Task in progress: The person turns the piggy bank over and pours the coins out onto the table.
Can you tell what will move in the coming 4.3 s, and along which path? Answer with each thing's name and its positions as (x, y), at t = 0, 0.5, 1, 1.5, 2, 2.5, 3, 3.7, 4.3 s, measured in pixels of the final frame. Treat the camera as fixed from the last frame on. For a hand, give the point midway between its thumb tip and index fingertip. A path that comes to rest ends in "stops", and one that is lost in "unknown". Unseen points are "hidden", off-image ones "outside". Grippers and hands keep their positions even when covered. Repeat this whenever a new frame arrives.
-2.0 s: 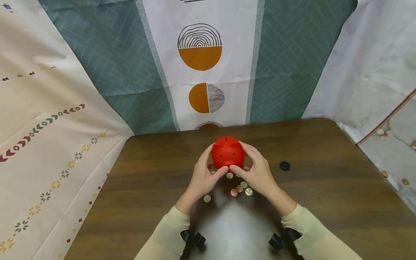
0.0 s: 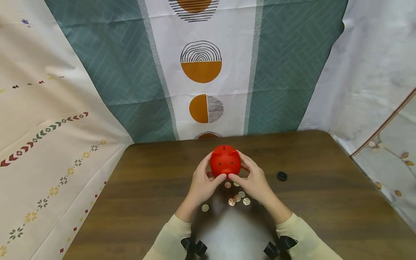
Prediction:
red piggy bank: (226, 162) (225, 151) (226, 161) (226, 160) (226, 162) (226, 150) (226, 160) stops

